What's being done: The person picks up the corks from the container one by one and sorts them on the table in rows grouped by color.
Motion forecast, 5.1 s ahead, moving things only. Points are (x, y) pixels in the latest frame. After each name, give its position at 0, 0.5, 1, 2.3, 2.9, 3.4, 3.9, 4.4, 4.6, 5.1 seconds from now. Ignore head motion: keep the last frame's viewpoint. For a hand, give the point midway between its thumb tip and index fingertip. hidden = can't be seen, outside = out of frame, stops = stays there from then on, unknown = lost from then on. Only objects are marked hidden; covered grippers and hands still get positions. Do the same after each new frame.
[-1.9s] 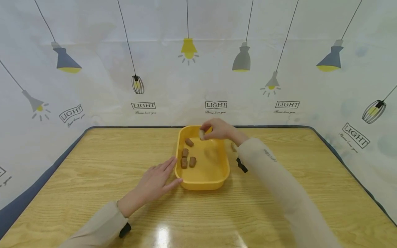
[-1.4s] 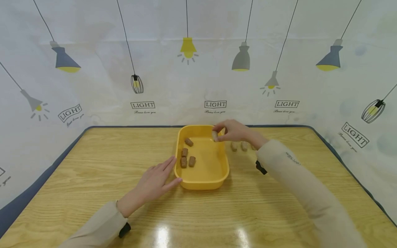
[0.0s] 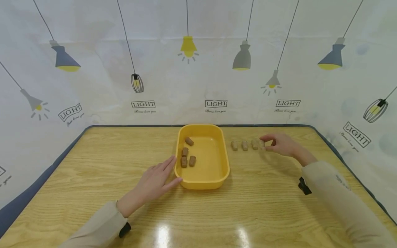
right hand: (259, 142) (265, 146) (265, 143) (261, 141) (261, 141) (262, 141) (248, 124) (221, 119) (210, 120) (192, 128)

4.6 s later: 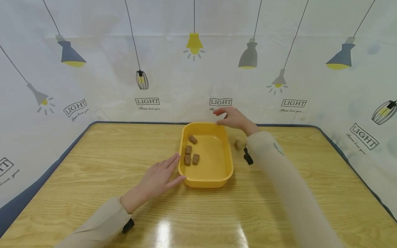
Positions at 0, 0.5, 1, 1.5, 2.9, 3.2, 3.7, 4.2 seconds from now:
dark brown cork: (193, 139) (193, 139) (193, 139) (193, 140) (193, 143) (193, 143) (194, 135) (203, 133)
right hand: (214, 119) (196, 126) (192, 134) (193, 138) (194, 143) (195, 141) (195, 134) (202, 134)

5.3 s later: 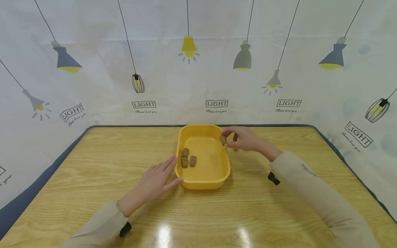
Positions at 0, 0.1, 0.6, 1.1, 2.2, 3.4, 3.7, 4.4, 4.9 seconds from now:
dark brown cork: (223, 140) (227, 139) (240, 143) (240, 156) (239, 160) stops
right hand: (222, 140) (225, 139) (238, 143) (238, 153) (237, 157) (228, 139) (217, 134) (190, 133) (185, 141)

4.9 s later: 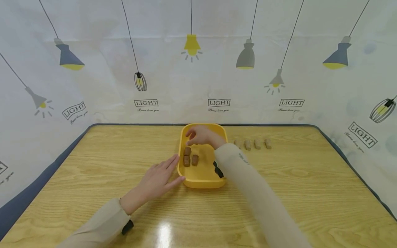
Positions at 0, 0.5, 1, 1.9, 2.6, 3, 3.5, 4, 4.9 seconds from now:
dark brown cork: (187, 151) (187, 151) (188, 151) (192, 150) (194, 142) (204, 142) (216, 142) (231, 142) (249, 153)
right hand: (187, 140) (187, 147) (188, 148) (191, 146) (193, 140) (202, 141) (214, 141) (227, 141) (245, 150)

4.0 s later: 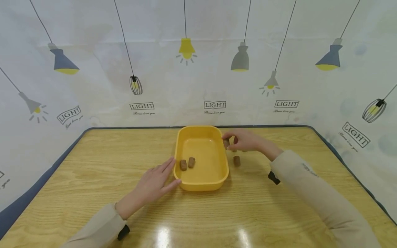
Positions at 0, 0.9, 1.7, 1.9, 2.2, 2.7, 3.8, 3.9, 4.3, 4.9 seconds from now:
dark brown cork: (226, 144) (244, 154) (248, 160) stops
right hand: (223, 143) (241, 152) (245, 157) (245, 157) (244, 158) (244, 157) (225, 132) (221, 132) (202, 134) (187, 142)

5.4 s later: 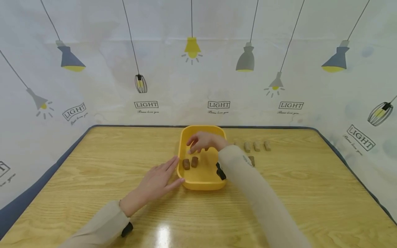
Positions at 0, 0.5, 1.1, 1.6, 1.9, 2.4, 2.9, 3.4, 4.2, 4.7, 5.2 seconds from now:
dark brown cork: (195, 162) (195, 162) (194, 162) (195, 158) (192, 150) (199, 142) (211, 144) (221, 144) (248, 150) (260, 156) (263, 160)
right hand: (189, 148) (192, 154) (192, 158) (193, 152) (192, 147) (198, 141) (210, 142) (219, 144) (243, 148) (256, 153) (259, 157)

